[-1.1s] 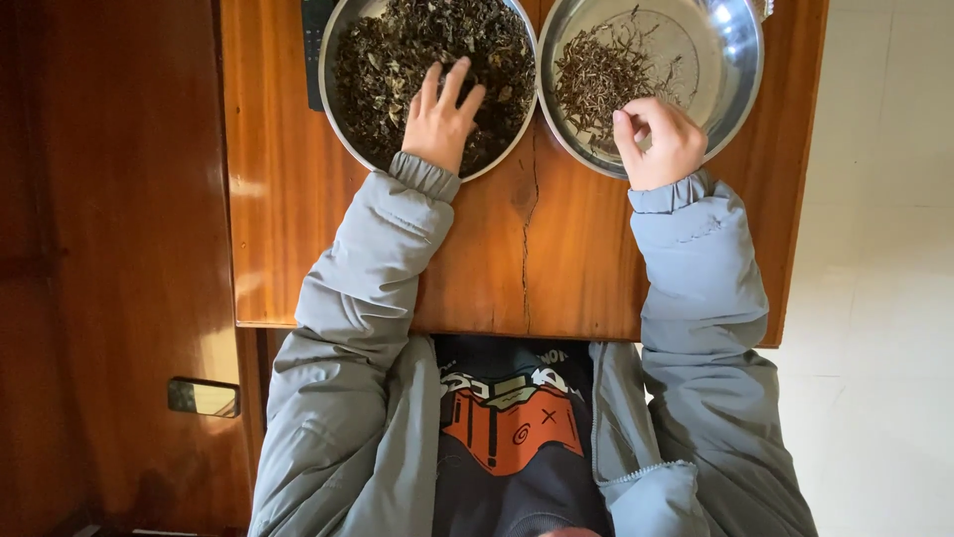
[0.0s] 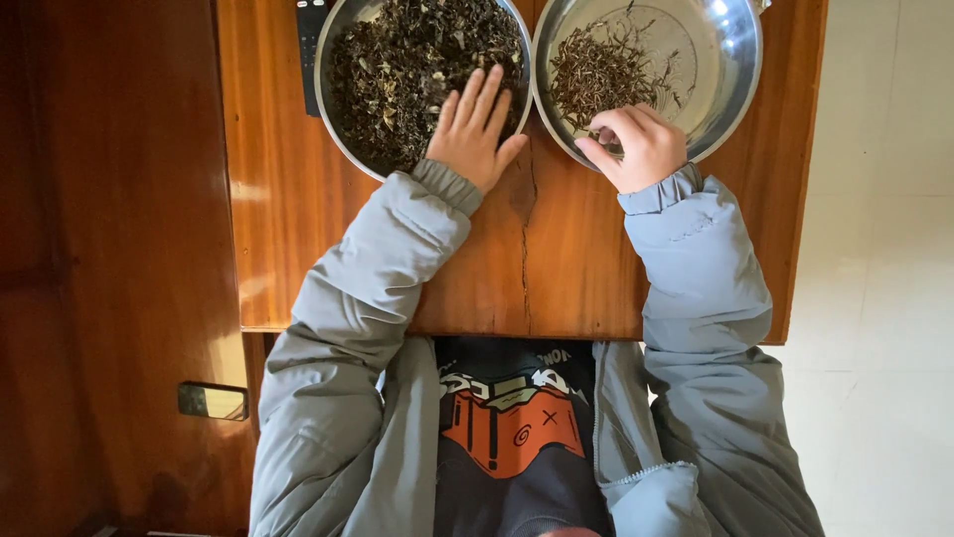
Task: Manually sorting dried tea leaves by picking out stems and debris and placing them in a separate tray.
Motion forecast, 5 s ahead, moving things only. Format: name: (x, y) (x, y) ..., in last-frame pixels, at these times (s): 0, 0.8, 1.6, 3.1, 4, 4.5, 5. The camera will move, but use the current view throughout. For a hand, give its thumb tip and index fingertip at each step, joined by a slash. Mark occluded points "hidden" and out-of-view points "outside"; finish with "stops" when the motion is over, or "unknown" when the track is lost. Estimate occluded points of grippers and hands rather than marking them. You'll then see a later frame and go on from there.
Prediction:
left hand: (529, 137)/(509, 87) (515, 107)/(506, 52) (499, 78)/(469, 11) (479, 54)/(457, 38) (495, 78)/(468, 61) (462, 102)/(467, 71) (462, 102)/(461, 64)
right hand: (579, 131)/(597, 130) (580, 137)/(596, 133) (580, 140)/(596, 136) (669, 376)/(608, 296) outside outside (609, 368)/(617, 319)

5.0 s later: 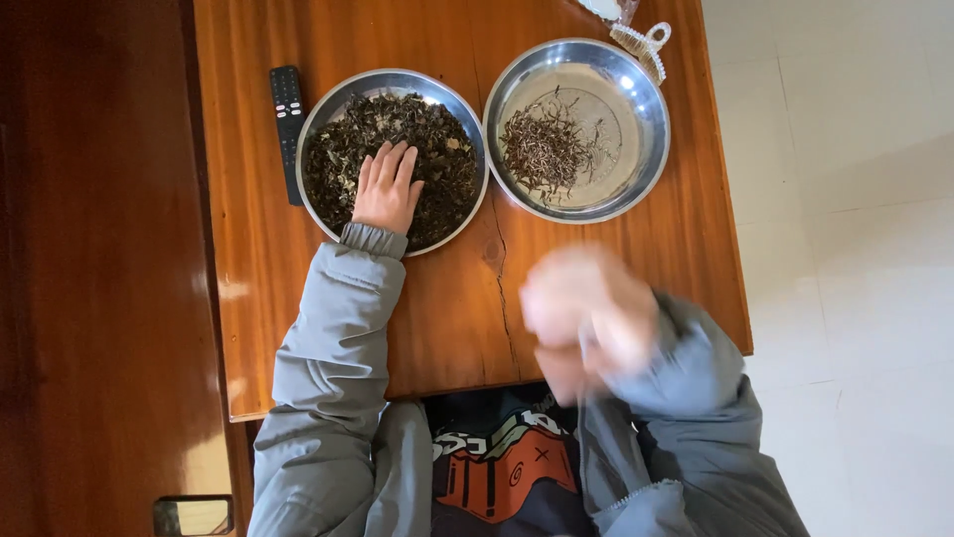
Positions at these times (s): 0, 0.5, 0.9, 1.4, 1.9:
left hand: (419, 178)/(414, 147) (412, 177)/(402, 160) (395, 168)/(392, 152) (415, 176)/(399, 166) (418, 185)/(407, 170)
right hand: (566, 374)/(564, 330) (489, 215)/(490, 215) (468, 230)/(474, 239) stops

